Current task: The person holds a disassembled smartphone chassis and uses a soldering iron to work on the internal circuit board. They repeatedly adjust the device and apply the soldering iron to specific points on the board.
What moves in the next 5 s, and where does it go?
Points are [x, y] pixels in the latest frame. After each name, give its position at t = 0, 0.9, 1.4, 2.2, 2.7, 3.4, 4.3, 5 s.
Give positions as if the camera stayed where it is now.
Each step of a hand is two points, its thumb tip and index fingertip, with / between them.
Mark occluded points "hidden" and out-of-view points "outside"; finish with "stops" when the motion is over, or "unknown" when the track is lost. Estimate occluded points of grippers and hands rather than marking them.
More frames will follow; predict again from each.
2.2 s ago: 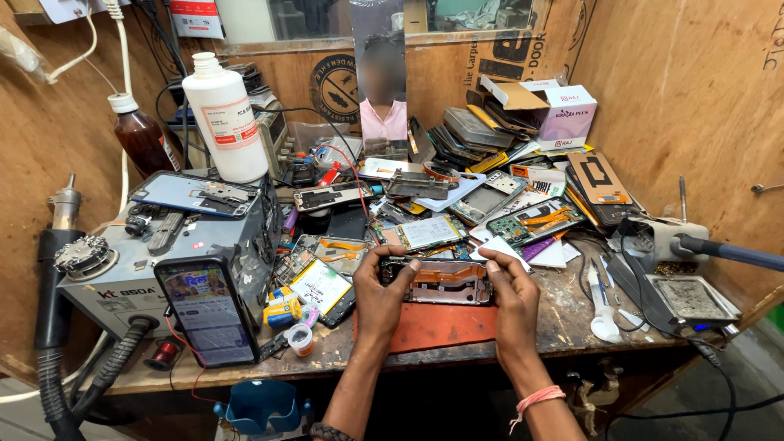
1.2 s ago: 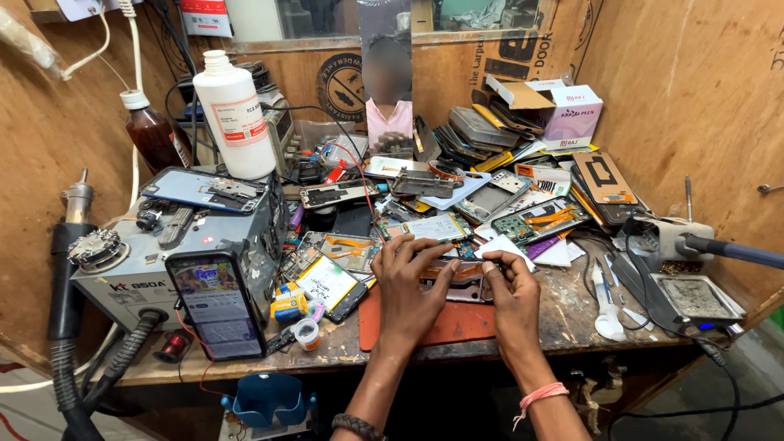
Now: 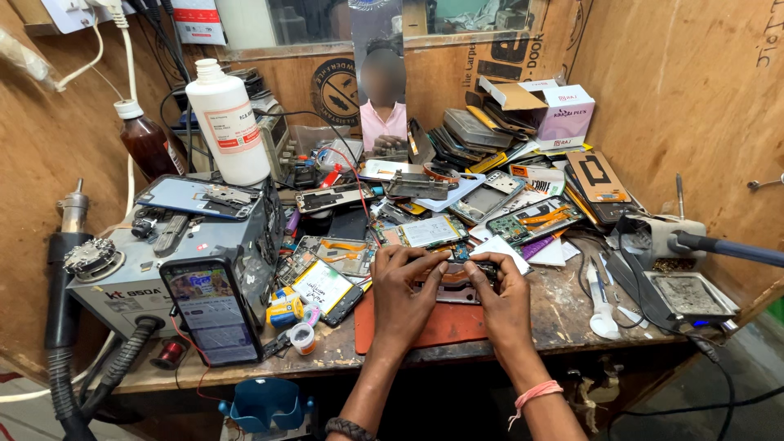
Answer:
open smartphone chassis with orange flex cable: [448, 281] [444, 282] [442, 281] [442, 283] [440, 275] [432, 266] [446, 270] [439, 268]
left hand: [445, 267]/[445, 252] [432, 266]/[442, 251] [418, 262]/[429, 248] [408, 262]/[398, 241] [404, 260]/[390, 239] [399, 260]/[381, 237] [395, 265]/[402, 237] [386, 252]/[380, 238]
right hand: [467, 266]/[470, 261] [480, 268]/[473, 259] [474, 269]/[472, 262] [473, 270]/[475, 252] [473, 272]/[476, 253] [499, 274]/[487, 254] [498, 264]/[488, 261] [479, 270]/[485, 251]

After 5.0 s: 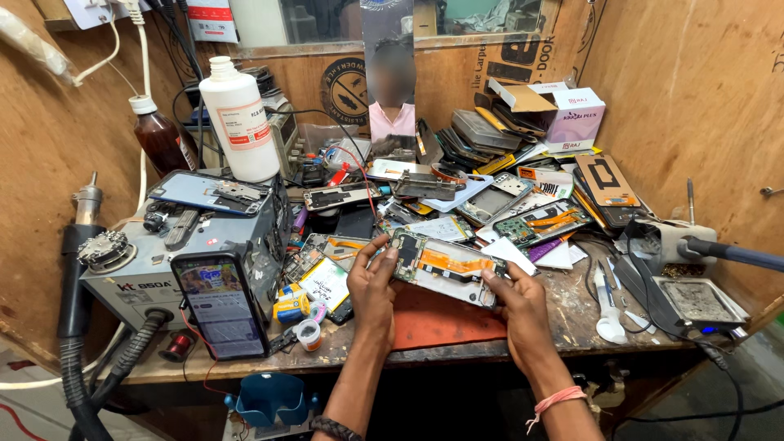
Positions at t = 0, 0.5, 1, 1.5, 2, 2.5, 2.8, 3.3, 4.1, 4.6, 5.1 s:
left hand: [393, 252]/[387, 237] [415, 268]/[401, 241] [412, 264]/[397, 237] [421, 269]/[403, 233] [401, 266]/[404, 237] [406, 254]/[411, 237] [396, 253]/[408, 237] [401, 260]/[410, 244] [400, 271]/[404, 241] [428, 267]/[404, 234] [422, 261]/[395, 236]
right hand: [486, 271]/[492, 253] [489, 271]/[501, 256] [500, 267]/[490, 265] [508, 260]/[492, 254] [496, 266]/[488, 255] [496, 266]/[488, 255] [495, 265]/[487, 255] [493, 266]/[488, 255] [450, 293]/[502, 240] [447, 303]/[475, 249] [439, 305]/[471, 251]

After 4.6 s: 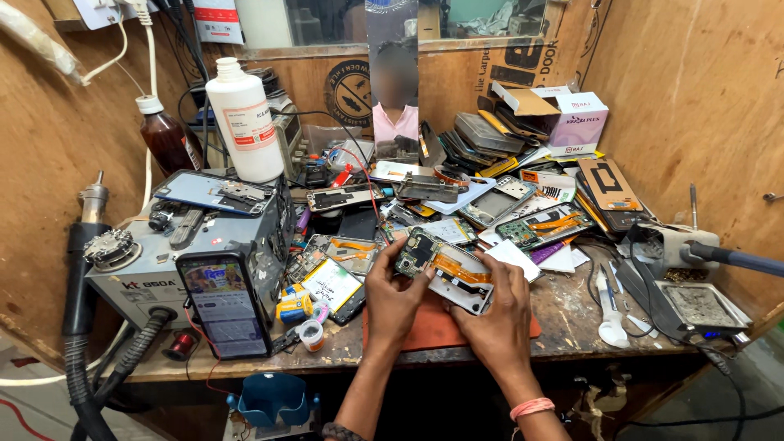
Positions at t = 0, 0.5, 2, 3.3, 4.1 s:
open smartphone chassis with orange flex cable: [446, 272] [446, 274] [445, 273] [447, 302] [442, 303]
blue-handled soldering iron: [731, 256] [731, 256] [731, 256] [731, 256] [763, 277]
left hand: [432, 269]/[409, 236] [427, 263]/[400, 238] [414, 268]/[405, 245] [453, 327]/[435, 276] [443, 326]/[428, 277]
right hand: [450, 305]/[479, 252] [443, 307]/[475, 254] [440, 311]/[476, 257] [607, 273]/[606, 269] outside/[779, 272]

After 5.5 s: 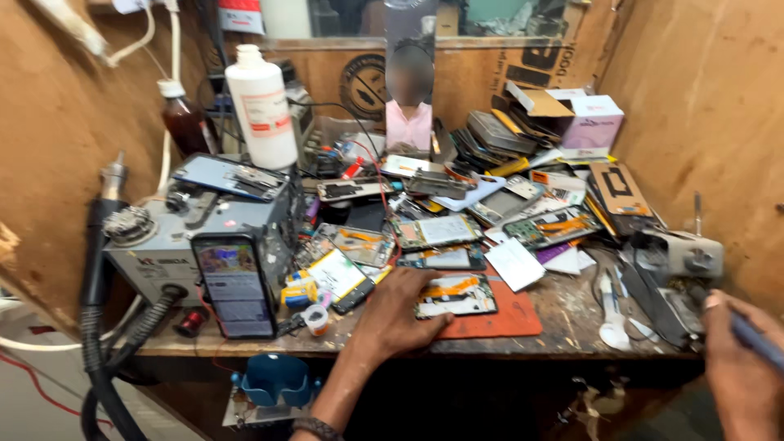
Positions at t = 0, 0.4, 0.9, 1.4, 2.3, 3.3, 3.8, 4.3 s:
blue-handled soldering iron: [742, 327] [763, 318] [761, 305] [768, 308] [767, 304] [526, 295] [509, 305] [499, 302]
left hand: [448, 317]/[437, 274] [450, 317]/[437, 277] [451, 320]/[438, 279] [456, 322]/[443, 282] [451, 315]/[440, 284] [430, 324]/[430, 261] [416, 315]/[426, 248] [413, 317]/[420, 265]
right hand: [714, 307]/[716, 308] [729, 291]/[718, 315] [721, 285]/[727, 310] [721, 288]/[729, 307] [717, 297]/[726, 304] [483, 275]/[482, 270] [468, 295]/[470, 292] [461, 306]/[460, 294]

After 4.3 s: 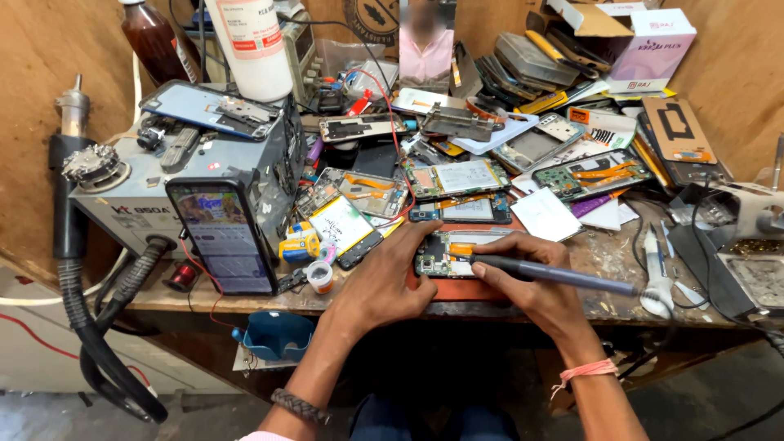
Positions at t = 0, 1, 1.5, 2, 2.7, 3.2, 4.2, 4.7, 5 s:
blue-handled soldering iron: [529, 268] [532, 273] [528, 274] [525, 275] [517, 273] [512, 274] [525, 269] [526, 267] [505, 270]
right hand: [480, 268]/[479, 254] [478, 275]/[490, 267] [474, 277]/[488, 274] [473, 277]/[489, 276] [473, 278]/[476, 269] [471, 278]/[473, 269] [476, 269]/[481, 263] [481, 266]/[482, 258] [462, 277]/[464, 260]

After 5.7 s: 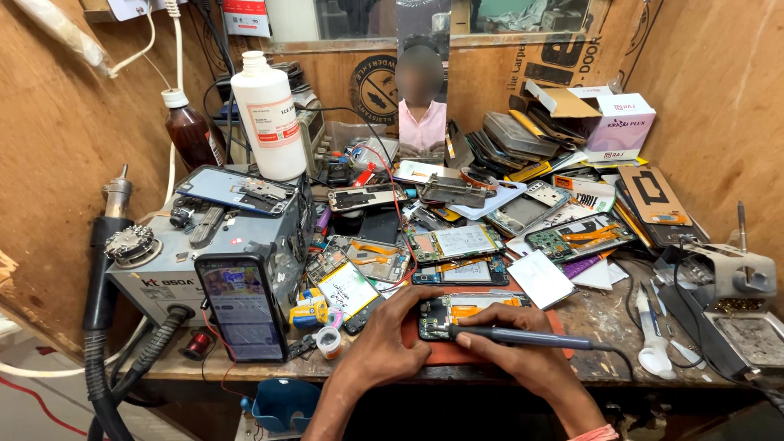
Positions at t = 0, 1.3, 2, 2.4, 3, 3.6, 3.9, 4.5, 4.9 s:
blue-handled soldering iron: [503, 334] [525, 332] [520, 331] [526, 329] [521, 331] [520, 330] [518, 330] [524, 327] [510, 324]
left hand: [421, 343]/[436, 292] [419, 343]/[428, 274] [433, 344]/[430, 278] [433, 344]/[429, 279] stops
right hand: [466, 340]/[464, 327] [475, 327]/[480, 326] [475, 325]/[478, 322] [480, 320]/[484, 319] [474, 323]/[479, 322] [473, 322]/[479, 320] [473, 322]/[479, 319] [478, 319]/[481, 316] [466, 324]/[468, 315]

